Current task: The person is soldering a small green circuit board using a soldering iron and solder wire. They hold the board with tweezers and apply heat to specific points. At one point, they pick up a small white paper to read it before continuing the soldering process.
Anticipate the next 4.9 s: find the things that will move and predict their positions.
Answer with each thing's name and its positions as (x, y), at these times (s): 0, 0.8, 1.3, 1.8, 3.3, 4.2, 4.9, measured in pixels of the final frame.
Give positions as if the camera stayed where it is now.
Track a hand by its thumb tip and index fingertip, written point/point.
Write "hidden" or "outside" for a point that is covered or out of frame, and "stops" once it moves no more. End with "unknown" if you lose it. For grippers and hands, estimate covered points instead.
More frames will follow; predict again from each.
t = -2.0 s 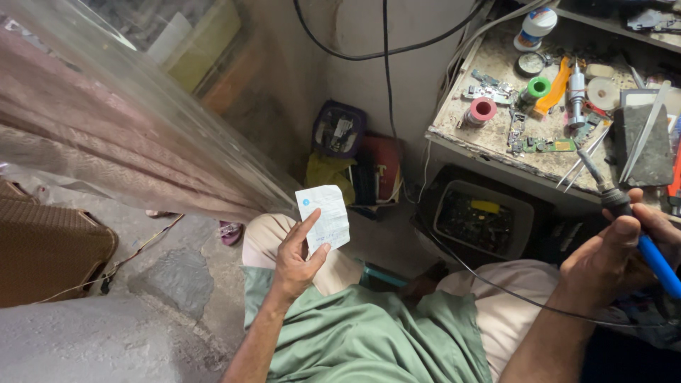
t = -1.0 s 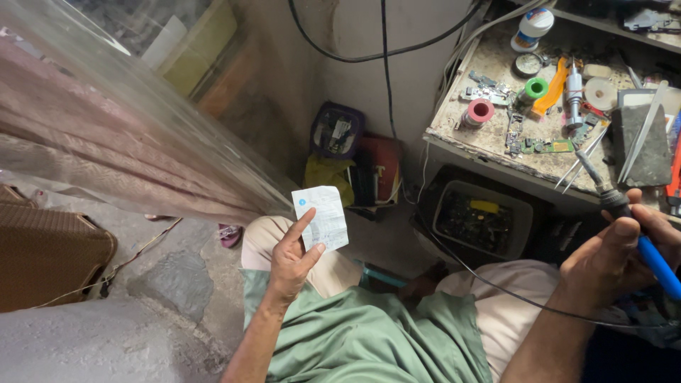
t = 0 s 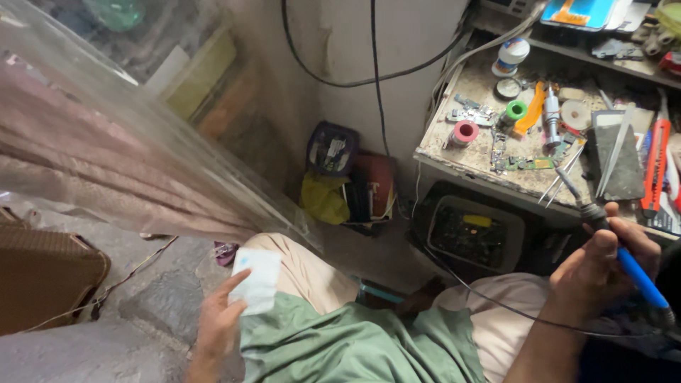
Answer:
small white paper: (256, 279) (61, 279) (94, 260) hidden hidden hidden hidden
blue-handled soldering iron: (609, 235) (606, 225) (597, 225) (589, 225) (592, 252) (595, 250) (599, 243)
metal tweezers: (563, 174) (563, 174) (563, 174) (563, 174) (563, 174) (563, 174) (526, 163)
left hand: (245, 306)/(249, 273) (58, 268)/(53, 274) (91, 273)/(96, 277) (107, 275)/(109, 276) (218, 273)/(209, 274) (533, 219)/(517, 212) (488, 184)/(480, 190)

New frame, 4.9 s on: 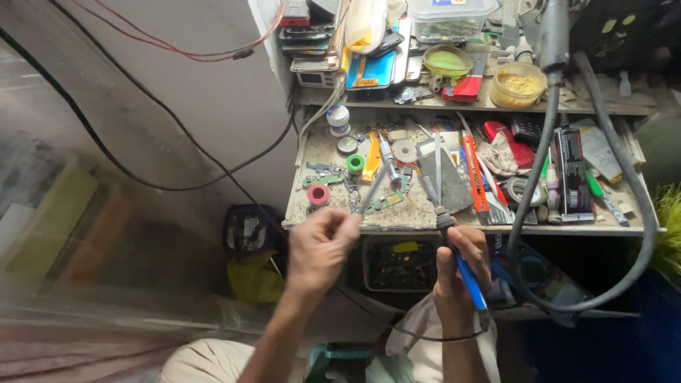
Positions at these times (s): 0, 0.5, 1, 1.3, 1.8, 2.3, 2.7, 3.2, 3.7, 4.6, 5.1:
blue-handled soldering iron: (452, 239) (446, 238) (445, 249) (445, 252) (445, 252) (440, 250) stops
metal tweezers: (370, 194) (335, 170) (342, 202) (343, 208) (351, 203) stops
left hand: (355, 218)/(354, 224) (336, 189)/(342, 175) (363, 206)/(358, 193) (367, 210)/(364, 198) stops
right hand: (440, 251)/(451, 232) (438, 231)/(444, 225) (437, 237)/(448, 239) (436, 239)/(447, 243) (436, 238)/(446, 244) (431, 237)/(441, 239) stops

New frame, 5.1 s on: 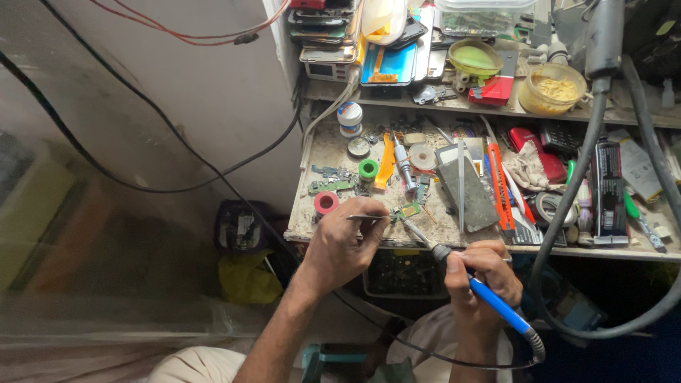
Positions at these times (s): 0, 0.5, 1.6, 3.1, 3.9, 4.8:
metal tweezers: (369, 217) (369, 216) (367, 218) (368, 218) (359, 216) (335, 208)
left hand: (386, 223)/(382, 213) (386, 222)/(383, 212) (389, 223)/(385, 211) (386, 222)/(384, 212) (383, 221)/(379, 212) (359, 208)/(351, 196)

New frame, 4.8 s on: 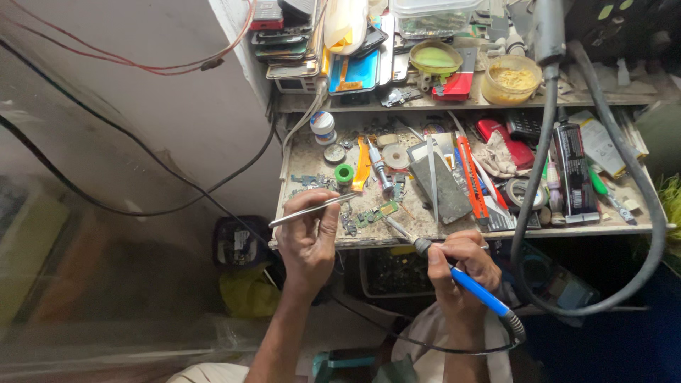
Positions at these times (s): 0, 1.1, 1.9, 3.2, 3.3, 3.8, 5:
blue-handled soldering iron: (443, 264) (431, 225) (436, 240) (437, 243) (437, 243) (435, 242) (435, 236)
metal tweezers: (313, 210) (330, 194) hidden (354, 170) (354, 166) (352, 178) (332, 214)
green solder wire spool: (344, 176) (344, 176) (344, 176) (344, 176) (355, 181) (358, 191) (357, 191)
left hand: (336, 208)/(326, 197) (348, 196)/(341, 190) (314, 170)/(324, 165) (356, 195)/(350, 174) (355, 191)/(349, 170) (362, 204)/(351, 179) (339, 216)/(341, 202)
right hand: (430, 249)/(441, 250) (417, 222)/(432, 213) (420, 228)/(435, 224) (422, 230)/(436, 227) (421, 231)/(436, 228) (419, 230)/(433, 227) (417, 223)/(431, 218)

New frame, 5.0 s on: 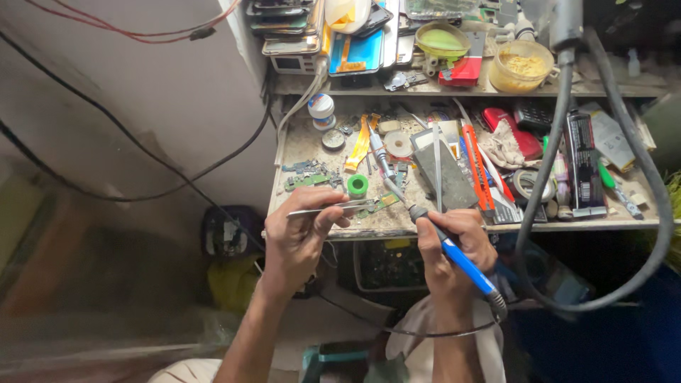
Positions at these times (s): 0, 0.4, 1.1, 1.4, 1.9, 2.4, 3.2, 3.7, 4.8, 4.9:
blue-handled soldering iron: (437, 234) (435, 230) (435, 230) (435, 231) (436, 232) (451, 247) (456, 244) (514, 232) (513, 242) (513, 240)
left hand: (338, 211)/(340, 196) (334, 207)/(336, 195) (330, 200)/(336, 190) (333, 199)/(338, 190) (332, 197)/(337, 189) (336, 197)/(340, 189) (334, 208)/(341, 197) (390, 202)/(379, 201) (371, 196)/(356, 196) (377, 214)/(359, 209)
right hand: (419, 220)/(433, 215) (421, 217)/(433, 213) (421, 217)/(434, 214) (422, 217)/(434, 215) (422, 218)/(434, 216) (436, 232)/(445, 233) (443, 228)/(451, 229) (503, 240)/(518, 217) (497, 247)/(510, 222) (498, 243)/(510, 219)

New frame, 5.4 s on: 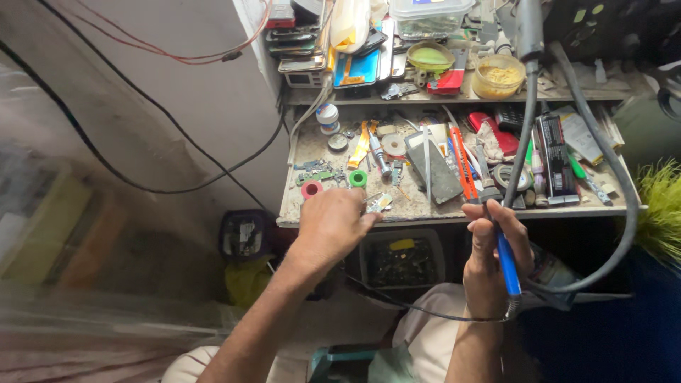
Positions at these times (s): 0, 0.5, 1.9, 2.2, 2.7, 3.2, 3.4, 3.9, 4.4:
blue-handled soldering iron: (496, 221) (497, 222) (491, 221) (490, 221) (482, 218) (414, 207) stops
left hand: (380, 217)/(357, 211) (373, 203)/(361, 205) (375, 194)/(373, 191) (369, 202)/(369, 200) (377, 211)/(380, 194) (374, 202)/(378, 176) (375, 202)/(376, 175) (373, 202)/(374, 181) (372, 201)/(368, 170)
right hand: (478, 225)/(491, 204) (480, 224)/(493, 204) (474, 225)/(483, 208) (470, 225)/(482, 205) (458, 226)/(468, 210) (404, 222)/(395, 204) (407, 217)/(399, 202) (402, 216)/(398, 206) (399, 220)/(396, 207)

